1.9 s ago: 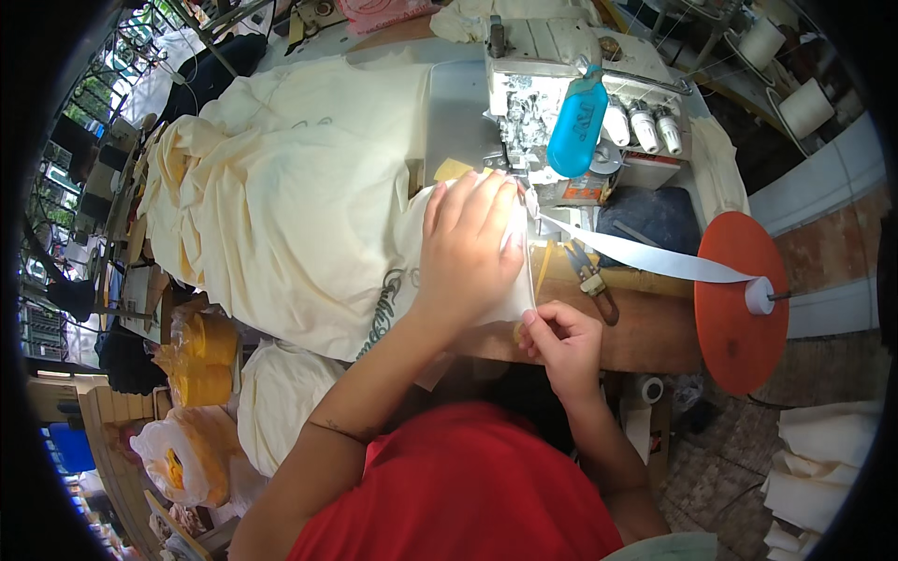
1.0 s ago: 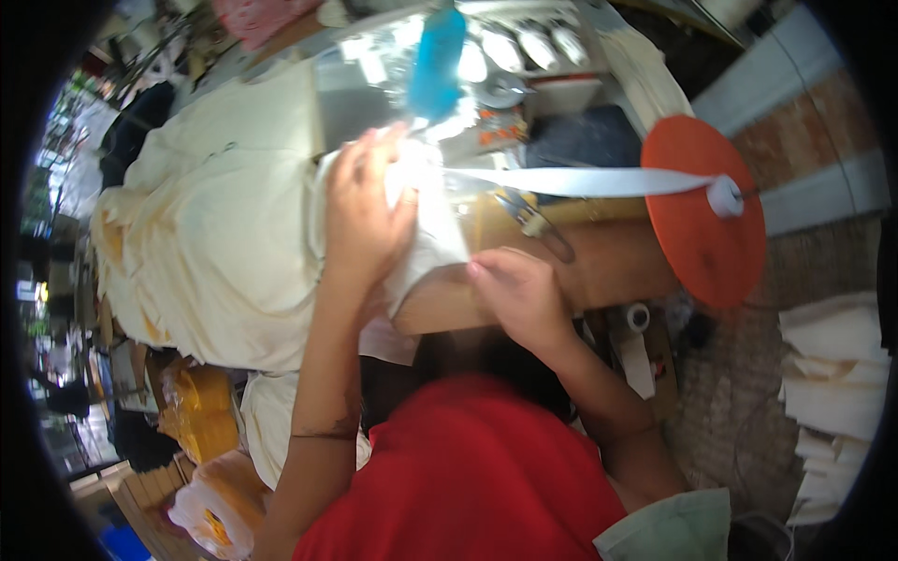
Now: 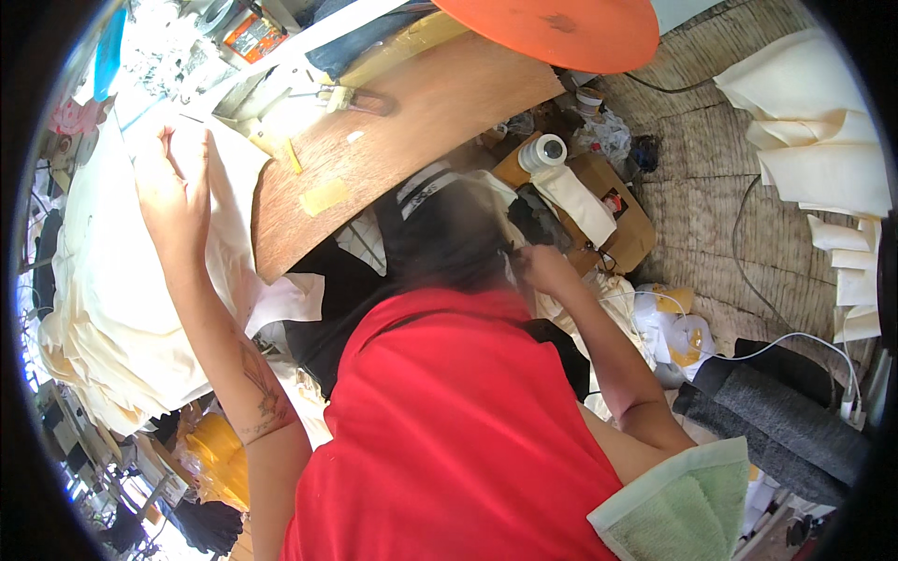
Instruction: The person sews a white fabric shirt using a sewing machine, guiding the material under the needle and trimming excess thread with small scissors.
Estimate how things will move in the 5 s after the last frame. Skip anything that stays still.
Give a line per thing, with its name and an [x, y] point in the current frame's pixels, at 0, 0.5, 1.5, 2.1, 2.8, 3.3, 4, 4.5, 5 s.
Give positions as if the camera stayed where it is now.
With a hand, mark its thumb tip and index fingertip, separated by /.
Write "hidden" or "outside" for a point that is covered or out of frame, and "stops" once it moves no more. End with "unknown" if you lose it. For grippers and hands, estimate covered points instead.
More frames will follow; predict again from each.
cream shirt with dark lettering: [224, 210] [243, 226] [189, 268] [189, 268] [189, 268] [189, 268] hidden hidden hidden
cream sleeveless shirt: [247, 441] [247, 441] [247, 441] [247, 441] [255, 475] [233, 507] [136, 401] [104, 352] [105, 322]
metal tweezers: hidden hidden [412, 100] [329, 241] [276, 337] [217, 318] [251, 207] [295, 122] [261, 8]
left hand: [201, 132]/[170, 124] [227, 136]/[187, 124] [253, 339]/[256, 342] [308, 384]/[280, 389] [265, 413]/[269, 409] [241, 421]/[223, 400] [75, 418]/[63, 409] [184, 161]/[185, 173] [187, 142]/[170, 108]
right hand: [522, 270]/[518, 258] [512, 251]/[503, 237] [417, 107]/[420, 99] [293, 261]/[311, 255] [271, 359]/[278, 347] [264, 387]/[238, 365] outside [245, 188]/[255, 188] outside/[242, 17]

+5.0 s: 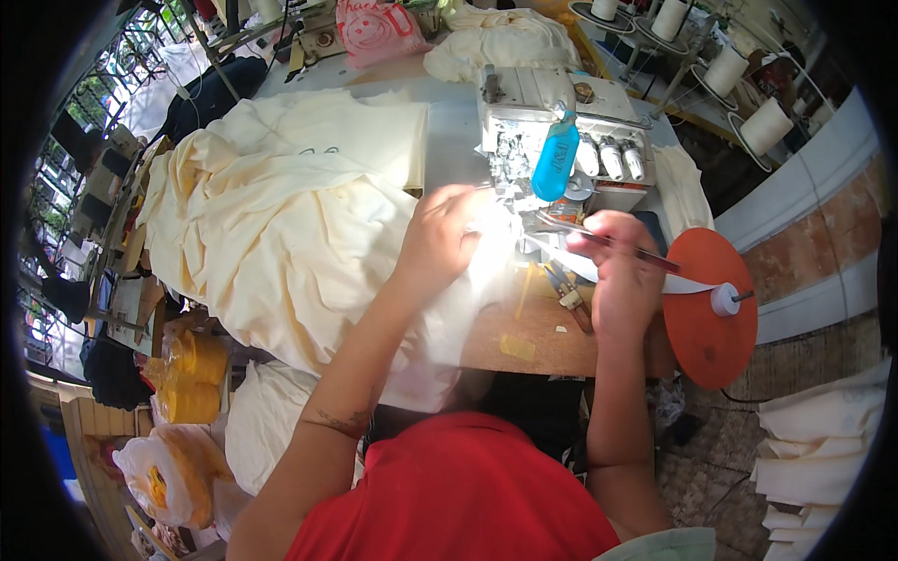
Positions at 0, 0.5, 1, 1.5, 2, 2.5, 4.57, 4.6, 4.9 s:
cream sleeveless shirt: [330, 266] [332, 241] [328, 246] [325, 243] [322, 244] [333, 235] [349, 241] stops
metal tweezers: [612, 243] [561, 223] [602, 240] [587, 238] [586, 233] [581, 227] [543, 257] stops
left hand: [471, 225]/[486, 192] [473, 234]/[492, 196] [479, 219]/[482, 203] [493, 214]/[499, 203] [487, 210]/[489, 200] [486, 195]/[477, 192] [486, 264]/[499, 231] [484, 259]/[498, 226] [487, 248]/[498, 221]
right hand: [617, 224]/[597, 230] [543, 215]/[544, 207] [579, 233]/[587, 223] [573, 236]/[583, 227] [569, 230]/[575, 223] [546, 212]/[553, 209] [499, 260]/[490, 257] stops

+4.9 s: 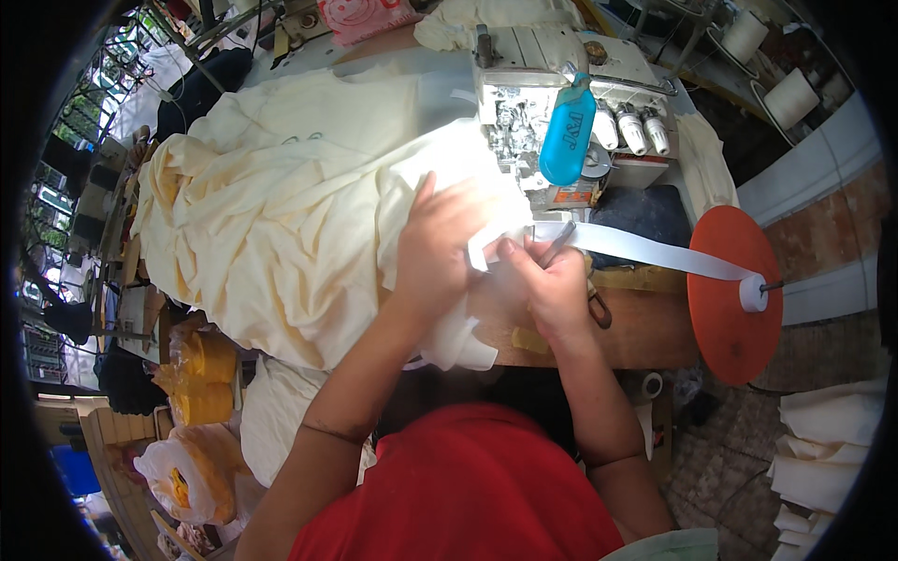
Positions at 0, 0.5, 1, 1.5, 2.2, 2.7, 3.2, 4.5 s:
cream sleeveless shirt: [323, 245] [314, 242] [313, 242] [298, 235] [290, 235] [361, 287] [382, 272] [320, 236]
metal tweezers: [556, 244] [554, 228] [489, 273] [477, 256] [515, 251] [528, 353] [615, 294] [549, 256]
left hand: [492, 234]/[502, 202] [490, 205]/[498, 186] [492, 204]/[496, 190] [471, 183]/[481, 172] [406, 241]/[408, 206] [297, 254]/[302, 258] [377, 185]/[356, 170] [481, 199]/[458, 186]
right hand: [507, 244]/[501, 242] [505, 221]/[500, 216] [501, 263]/[506, 204] [486, 263]/[500, 198] [476, 255]/[470, 241] [472, 374]/[478, 378] [591, 266]/[578, 259] [502, 256]/[496, 260]

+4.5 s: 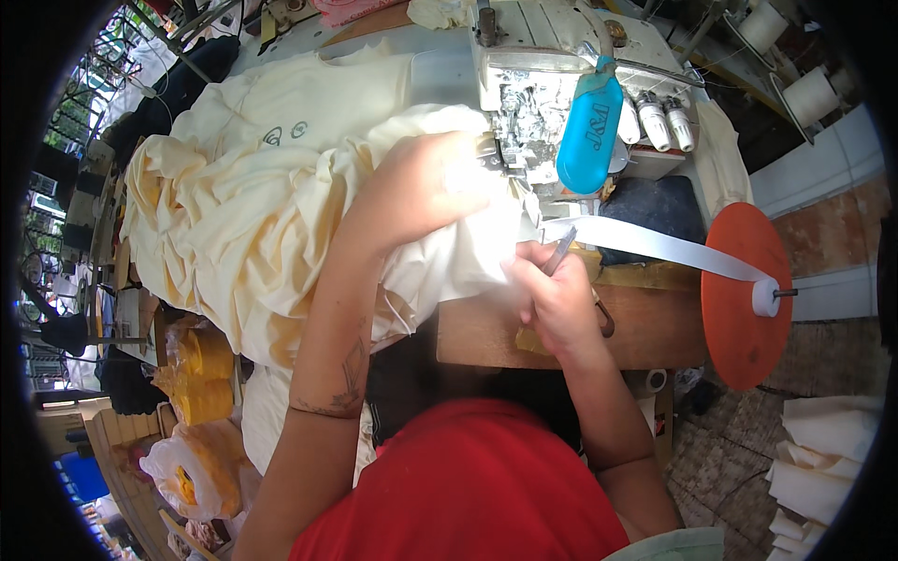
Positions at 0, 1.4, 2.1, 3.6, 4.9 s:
cream sleeveless shirt: [309, 238] [292, 250] [282, 241] [278, 249] [277, 241]
metal tweezers: [557, 254] [558, 281] [556, 277] [542, 262] [623, 219]
left hand: [485, 194]/[458, 179] [492, 158]/[464, 144] [496, 149]/[467, 132] [471, 180]/[473, 164] [489, 184]/[502, 170]
right hand: [507, 254]/[500, 257] [510, 279]/[507, 285] [509, 281]/[507, 287] [507, 269]/[488, 289] [603, 221]/[615, 207]

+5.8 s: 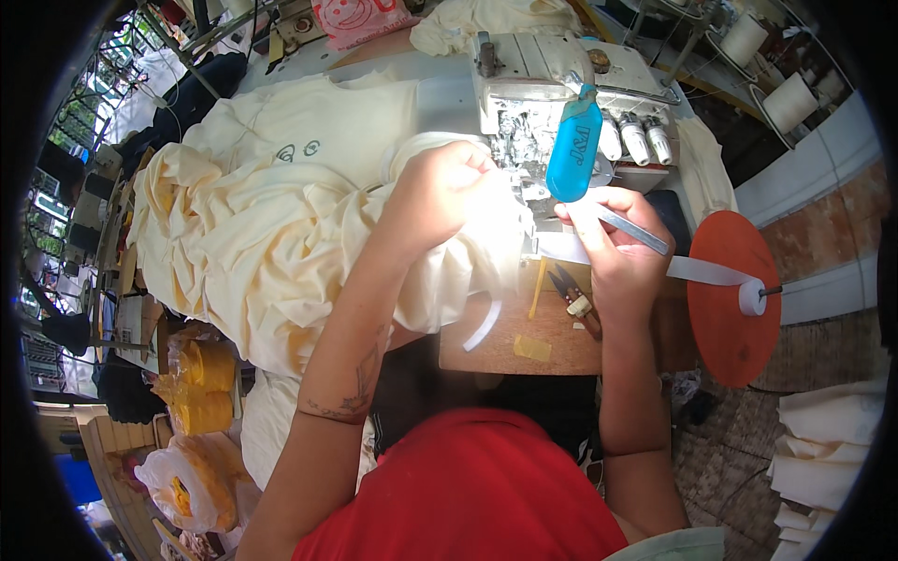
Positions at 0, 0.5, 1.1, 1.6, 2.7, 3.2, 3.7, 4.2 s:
cream sleeveless shirt: [295, 245] [297, 245] [294, 247] [292, 249] [286, 245] [290, 242] [309, 251] [308, 257]
metal tweezers: [615, 222] [599, 222] [597, 214] [599, 215] [594, 210] [609, 251] [512, 271] [562, 262]
left hand: [490, 178]/[488, 178] [484, 186]/[485, 181] [487, 184]/[482, 180] [488, 185]/[484, 181] [493, 176]/[486, 173] [491, 172]/[486, 168] [464, 277]/[483, 247] [475, 238]/[474, 220]
right hand: [575, 208]/[584, 201] [564, 209]/[576, 202] [561, 196]/[566, 189] [561, 200]/[569, 196] [555, 198]/[570, 197] [583, 219]/[595, 223] [500, 264]/[510, 264] [515, 252]/[525, 244]

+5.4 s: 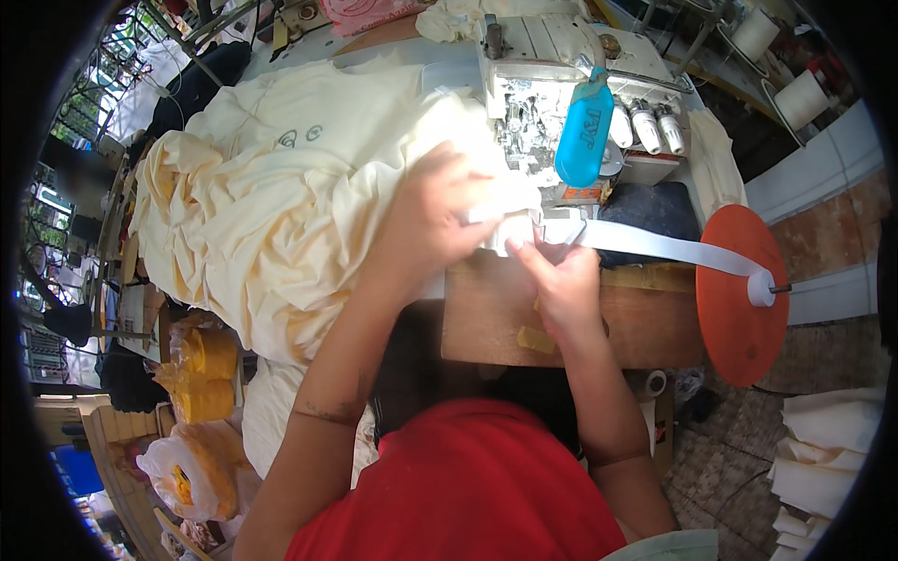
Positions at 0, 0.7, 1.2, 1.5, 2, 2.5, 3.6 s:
cream sleeveless shirt: [302, 238] [296, 237] [291, 227] [281, 237] [257, 226] [234, 278] [297, 294]
metal tweezers: [570, 238] [510, 269] [563, 273] [566, 280] [550, 295] [530, 313] [563, 275]
small thread snips: [574, 286] [574, 286] [574, 286] [574, 286] [568, 307] [500, 377] [547, 312]
left hand: [494, 218]/[505, 192] [487, 190]/[495, 176] [487, 179]/[490, 174] [484, 157]/[485, 146] [415, 86]/[402, 70] [403, 321]/[385, 318] [224, 293]/[235, 279]
right hand: [515, 240]/[520, 217] [501, 270]/[508, 227] [518, 290]/[527, 236] [569, 297]/[579, 267] [568, 295]/[576, 297] [494, 335]/[499, 328] [557, 280]/[566, 274]

